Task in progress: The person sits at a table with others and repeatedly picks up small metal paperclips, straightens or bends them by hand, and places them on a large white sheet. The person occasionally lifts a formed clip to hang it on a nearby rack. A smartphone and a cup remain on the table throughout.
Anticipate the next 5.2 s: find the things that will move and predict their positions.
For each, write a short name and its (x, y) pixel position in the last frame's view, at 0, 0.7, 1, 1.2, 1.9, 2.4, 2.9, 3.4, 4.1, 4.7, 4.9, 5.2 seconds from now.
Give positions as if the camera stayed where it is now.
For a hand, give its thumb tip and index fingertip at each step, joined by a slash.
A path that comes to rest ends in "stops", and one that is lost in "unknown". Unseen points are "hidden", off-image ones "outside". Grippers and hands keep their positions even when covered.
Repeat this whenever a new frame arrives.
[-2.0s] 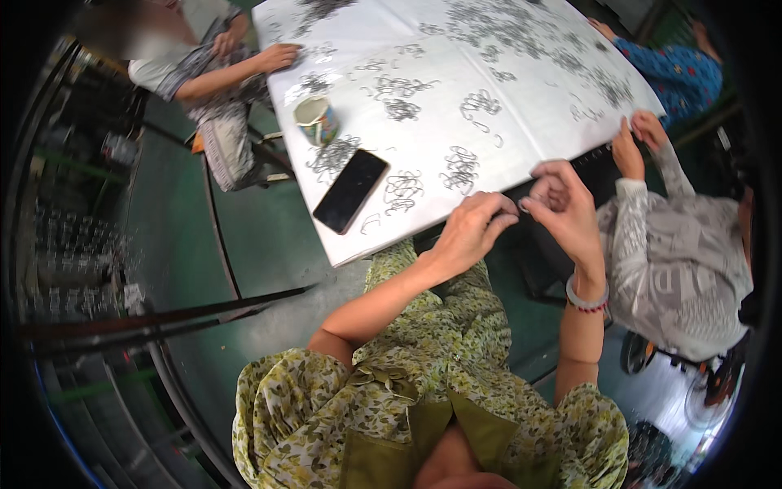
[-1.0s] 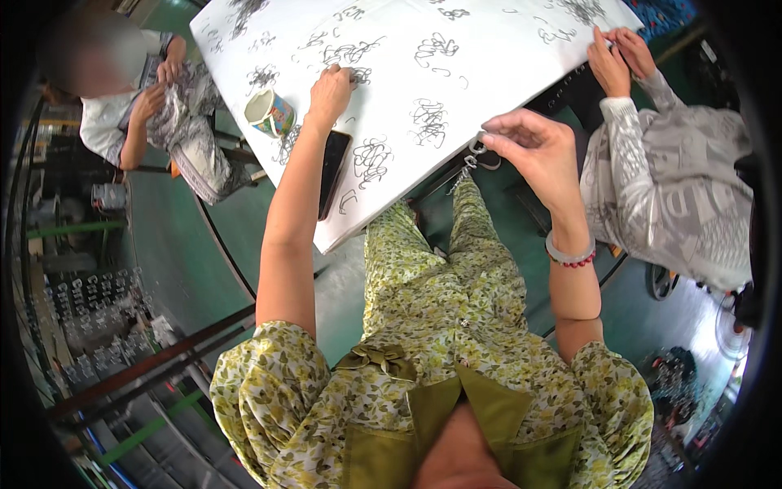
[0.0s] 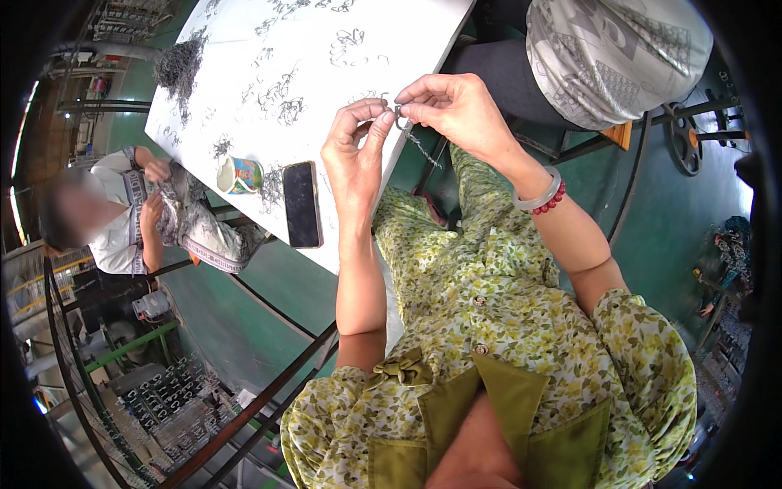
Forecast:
chain of linked metal clips: (413, 137) (380, 139) (423, 85) (411, 95) (433, 122) (423, 117) (424, 110) (411, 138) (415, 134) (484, 145) (546, 155) (604, 186)
small bent metal clip: hidden hidden hidden hidden hidden (377, 18) (424, 105) hidden hidden hidden hidden hidden
left hand: (390, 116)/(383, 111) (367, 98)/(364, 97) (382, 84)/(379, 78) (373, 82)/(373, 75) (432, 140)/(425, 128) (426, 136)/(417, 126) (432, 129)/(426, 122) (313, 117)/(308, 114) (341, 97)/(340, 95) (425, 77)/(420, 74) (491, 56)/(482, 39) (569, 100)/(569, 81)
right hand: (404, 110)/(397, 102) (433, 55)/(423, 44) (435, 45)/(424, 35) (415, 37)/(401, 30) (377, 28)/(375, 26) (381, 22)/(377, 16) (435, 90)/(429, 87) (428, 100)/(416, 89) (426, 98)/(414, 89) (463, 81)/(458, 63) (526, 79)/(519, 56) (630, 153)/(630, 126)

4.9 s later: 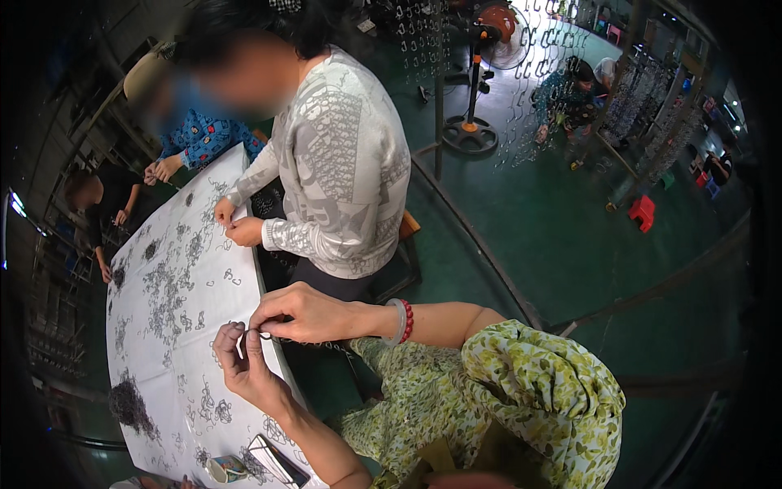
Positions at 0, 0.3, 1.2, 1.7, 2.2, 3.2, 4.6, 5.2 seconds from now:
chain of linked metal clips: (312, 344) (323, 335) (556, 25) (557, 40) hidden hidden hidden hidden
second chain of linked metal clips: hidden hidden hidden hidden hidden hidden (250, 356) (266, 391)
left hand: (254, 332)/(244, 330) (277, 326)/(272, 318) (310, 388)/(311, 385) (308, 381)/(309, 375) (305, 385)/(307, 380) (235, 420)/(233, 419) (232, 425)/(229, 425) (256, 397)/(257, 395)
right hand: (266, 332)/(257, 325) (301, 321)/(293, 311) outside outside outside (298, 250)/(284, 249) (254, 354)/(245, 351) (273, 386)/(253, 375)

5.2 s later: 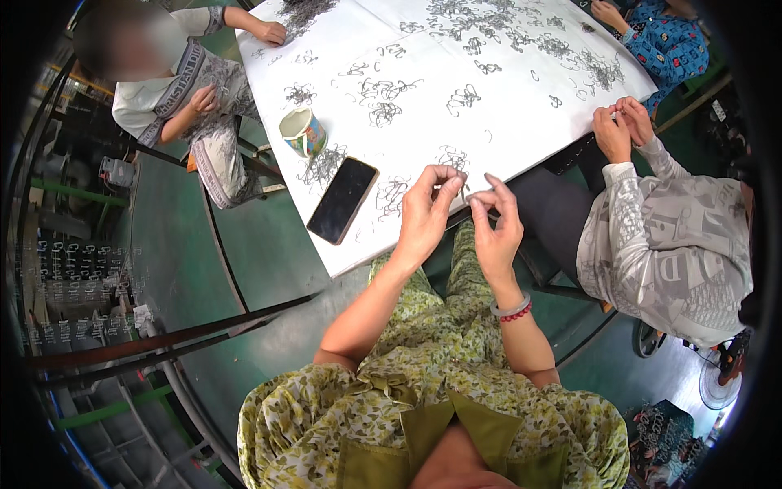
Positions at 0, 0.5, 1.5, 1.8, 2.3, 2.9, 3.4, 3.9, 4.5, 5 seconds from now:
second chain of linked metal clips: (467, 193) (451, 201) (483, 191) (478, 200) (485, 210) (492, 210) (491, 199) (472, 207) (485, 203) (505, 208)
small bent metal clip: hidden hidden hidden hidden hidden hidden hidden (458, 125) (493, 189) hidden
left hand: (457, 181)/(456, 179) (443, 200)/(440, 197) (436, 176)/(426, 155) (373, 124)/(370, 127) (362, 110)/(364, 104) (485, 214)/(478, 205) (477, 210)/(470, 204) (466, 211)/(462, 203) (471, 205)/(463, 182) (375, 134)/(372, 131)
right hand: (474, 201)/(487, 176) (460, 118)/(465, 117) (484, 195)/(501, 188) (484, 198)/(500, 192) (495, 205)/(511, 197) (489, 222)/(504, 209) (474, 132)/(473, 124) (465, 127)/(459, 122) (497, 183)/(502, 168) (523, 198)/(523, 189)

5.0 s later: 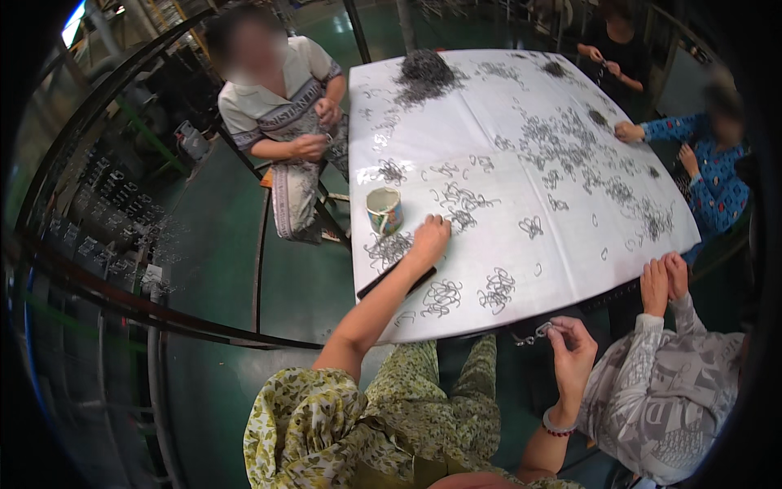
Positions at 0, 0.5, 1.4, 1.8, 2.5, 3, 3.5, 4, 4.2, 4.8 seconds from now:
second chain of linked metal clips: (532, 335) (525, 344) (523, 334) (522, 328) (520, 337) (523, 346) (520, 348) (519, 352) (523, 349) (514, 331)
small bent metal clip: hidden hidden hidden (551, 232) (534, 333) hidden hidden hidden hidden hidden
left hand: (443, 234)/(441, 230) (524, 337)/(521, 328) (511, 338)/(512, 331) (513, 336)/(511, 330) (513, 340)/(510, 334) (445, 218)/(442, 217) (474, 225)/(472, 226) (523, 342)/(521, 337) (522, 341)/(520, 336) (502, 331)/(502, 327)
right hand: (549, 331)/(552, 323) (535, 340)/(540, 335) (545, 234)/(548, 228) (555, 234)/(554, 233) (543, 332)/(545, 325) (541, 340)/(541, 331) (541, 339)/(542, 332) (528, 347)/(530, 340) (528, 349)/(530, 341) (526, 234)/(528, 233)

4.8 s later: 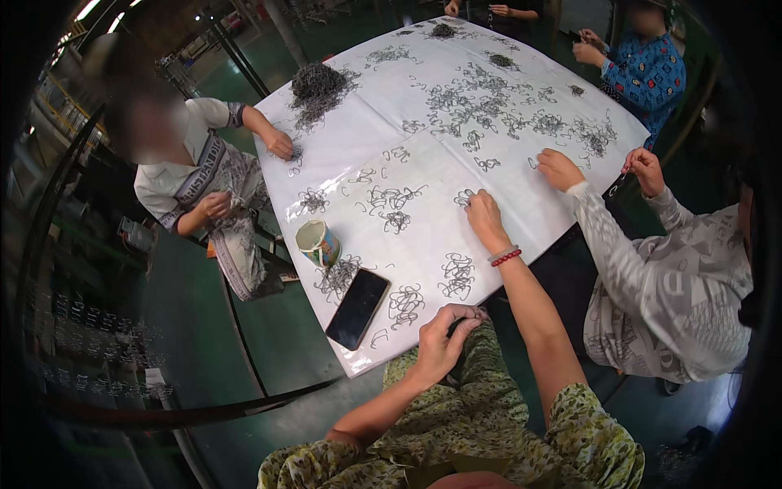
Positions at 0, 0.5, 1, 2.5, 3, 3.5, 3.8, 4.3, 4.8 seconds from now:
second chain of linked metal clips: (485, 314) (495, 314) (485, 327) (506, 317) (493, 316) (498, 316) (497, 319) (496, 319) (503, 338)
small bent metal clip: hidden (485, 276) (504, 309) hidden hidden hidden hidden hidden hidden
small bent metal clip: hidden hidden hidden hidden hidden hidden hidden (505, 269) (514, 331)
left hand: (473, 318)/(470, 315) (483, 312)/(481, 305) (461, 284)/(454, 267) (497, 319)/(496, 313) (487, 326)/(484, 318) (487, 325)/(485, 320) (481, 325)/(479, 318) (486, 322)/(486, 314) (501, 345)/(497, 337)
right hand: (467, 206)/(469, 203) (499, 273)/(487, 259) (519, 307)/(518, 291) (511, 323)/(509, 314) (471, 214)/(470, 208) (472, 203)/(471, 201) (467, 202)/(464, 197) (514, 268)/(511, 257) (523, 327)/(522, 308)

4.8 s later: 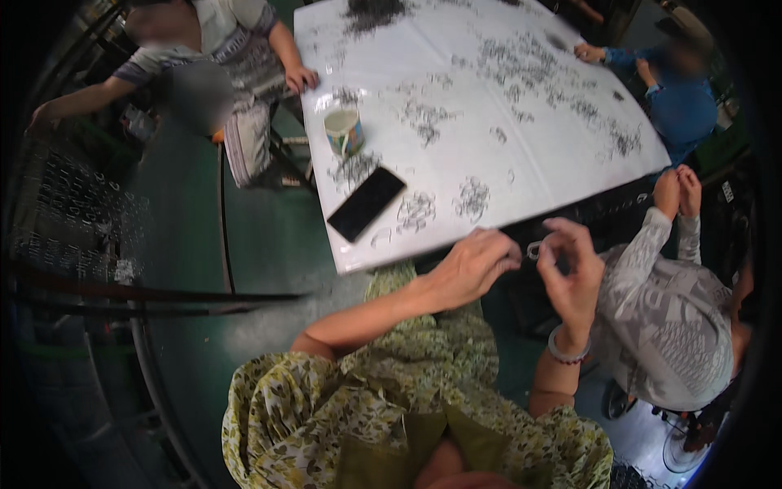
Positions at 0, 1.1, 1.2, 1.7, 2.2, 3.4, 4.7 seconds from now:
second chain of linked metal clips: (519, 257) (504, 263) (501, 265) (526, 241) (522, 244) (532, 242) (509, 238)
left hand: (512, 268)/(511, 257) (443, 149)/(444, 148) (479, 188)/(478, 185) (515, 244)/(515, 236) (511, 251)/(513, 243) (518, 243)/(520, 235) (433, 154)/(433, 152)
right hand: (543, 248)/(547, 228) (531, 255)/(534, 244) (528, 255)/(533, 246) (523, 254)/(528, 247) (515, 149)/(515, 147) (550, 225)/(551, 219) (531, 220)/(530, 208)

